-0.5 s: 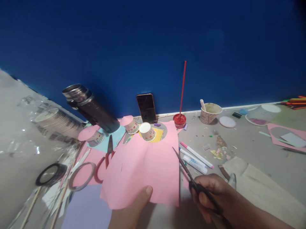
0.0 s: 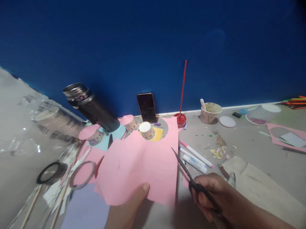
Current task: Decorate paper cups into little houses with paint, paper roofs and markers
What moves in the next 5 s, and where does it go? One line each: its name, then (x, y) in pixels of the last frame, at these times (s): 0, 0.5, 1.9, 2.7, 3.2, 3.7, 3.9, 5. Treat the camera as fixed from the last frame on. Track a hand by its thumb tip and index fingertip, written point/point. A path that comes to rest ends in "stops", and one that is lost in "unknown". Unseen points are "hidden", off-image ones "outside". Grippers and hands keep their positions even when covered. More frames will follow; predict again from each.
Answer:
pink paper sheet: (140, 167) (142, 168) (145, 167) (147, 167) (152, 175) (164, 193) (160, 189) (159, 182)
black scissors: (194, 185) (195, 185) (194, 185) (195, 186) (199, 184) (207, 196) (210, 202) (212, 205)
left hand: (145, 180)/(134, 171) (145, 179)/(135, 174) (144, 177)/(133, 160) (144, 177)/(135, 160) (145, 186)/(146, 159) (160, 219)/(163, 199) (158, 211)/(156, 192) (156, 206)/(149, 195)

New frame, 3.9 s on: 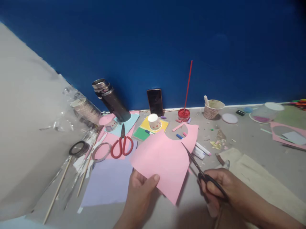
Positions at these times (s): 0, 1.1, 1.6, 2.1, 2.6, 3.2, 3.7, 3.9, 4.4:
pink paper sheet: (163, 162) (162, 159) (160, 161) (158, 161) (158, 162) (156, 163) stops
black scissors: (203, 176) (203, 176) (203, 177) (203, 179) (203, 179) (203, 181) stops
left hand: (161, 172)/(159, 165) (159, 172)/(154, 168) (155, 172)/(152, 168) (152, 172)/(149, 167) (153, 172)/(150, 169) (152, 173)/(149, 170) (152, 173)/(150, 168) (152, 174)/(148, 167) (149, 173)/(145, 170)
right hand: (201, 180)/(208, 196) (202, 182)/(208, 197) (208, 181)/(214, 200) (204, 186)/(209, 200) (204, 189)/(209, 200) (204, 191)/(211, 204) (207, 188)/(212, 205) (207, 189)/(213, 204) (206, 188)/(214, 208)

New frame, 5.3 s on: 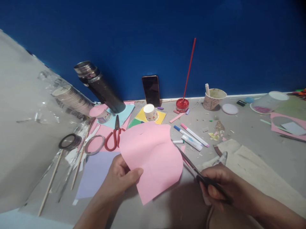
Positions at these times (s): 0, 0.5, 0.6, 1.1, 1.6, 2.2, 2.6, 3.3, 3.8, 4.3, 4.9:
pink paper sheet: (152, 159) (152, 160) (152, 161) (154, 162) (153, 163) (152, 163) (153, 164) stops
black scissors: (201, 177) (201, 177) (202, 178) (202, 178) (200, 179) (200, 180) (201, 181) (200, 183) stops
left hand: (145, 169)/(144, 168) (144, 170)/(143, 168) (143, 170)/(142, 170) (146, 171)/(138, 172) (142, 168)/(142, 164) (140, 169)/(138, 164) (141, 169)/(140, 160) (139, 166)/(139, 155) (140, 167)/(138, 158) (140, 167)/(136, 161) (142, 173)/(142, 161)
right hand: (203, 186)/(209, 201) (207, 188)/(209, 203) (207, 189)/(210, 203) (202, 190)/(211, 203) (205, 195)/(213, 204) (201, 192)/(212, 206) (203, 192)/(211, 207) (204, 192)/(213, 209) (200, 198)/(211, 209) (203, 193)/(211, 210) (201, 204)/(210, 211)

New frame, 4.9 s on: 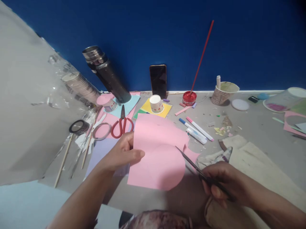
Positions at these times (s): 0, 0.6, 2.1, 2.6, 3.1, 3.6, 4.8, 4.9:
pink paper sheet: (158, 153) (158, 152) (160, 154) (158, 154) (161, 154) (161, 155) (165, 140) (167, 140)
left hand: (147, 158)/(147, 148) (146, 156)/(145, 147) (148, 155)/(153, 145) (148, 152)/(148, 145) (150, 155)/(149, 148) (151, 155)/(156, 147) (173, 160)/(165, 145) (173, 156)/(163, 141)
right hand: (202, 191)/(209, 198) (203, 192)/(210, 200) (204, 194)/(208, 201) (203, 191)/(208, 201) (203, 194)/(208, 202) (206, 194)/(208, 202) (192, 182)/(203, 190) (192, 182)/(204, 190)

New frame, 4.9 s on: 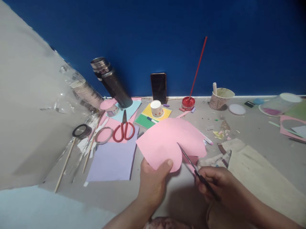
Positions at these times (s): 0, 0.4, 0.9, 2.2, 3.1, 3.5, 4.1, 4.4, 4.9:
pink paper sheet: (167, 142) (167, 144) (167, 143) (169, 144) (172, 146) (170, 147) (169, 149) (170, 151) (169, 152)
left hand: (173, 158)/(164, 144) (173, 158)/(166, 148) (174, 158)/(166, 149) (174, 162)/(168, 152) (170, 164)/(167, 151) (172, 168)/(168, 151) (170, 168)/(167, 153) (171, 171)/(168, 155) (169, 173)/(168, 153)
right hand: (193, 185)/(204, 193) (202, 183)/(209, 195) (206, 184)/(209, 197) (203, 186)/(210, 198) (201, 185)/(210, 200) (200, 188)/(209, 202) (198, 187)/(211, 202) (199, 187)/(211, 203) (200, 190)/(211, 204)

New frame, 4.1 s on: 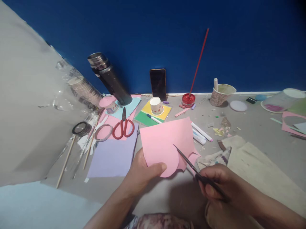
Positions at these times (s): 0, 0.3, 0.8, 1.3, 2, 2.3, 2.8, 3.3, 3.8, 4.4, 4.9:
pink paper sheet: (168, 146) (169, 148) (168, 149) (168, 150) (170, 152) (170, 152) (170, 153) (170, 154) (170, 155) (172, 158) (172, 159)
left hand: (168, 165)/(166, 150) (169, 167)/(167, 152) (168, 169)/(167, 150) (166, 172)/(166, 153) (164, 177)/(164, 163) (163, 178)/(167, 158) (163, 179)/(164, 163) (162, 182)/(172, 157) (163, 185)/(173, 157) (162, 189)/(176, 159) (161, 195)/(176, 163)
right hand: (197, 183)/(209, 198) (198, 183)/(209, 199) (199, 186)/(210, 200) (199, 189)/(211, 200) (199, 186)/(208, 202) (198, 189)/(209, 202) (199, 186)/(210, 201) (200, 188)/(207, 203) (201, 188)/(209, 205) (198, 196)/(208, 206) (201, 187)/(206, 205)

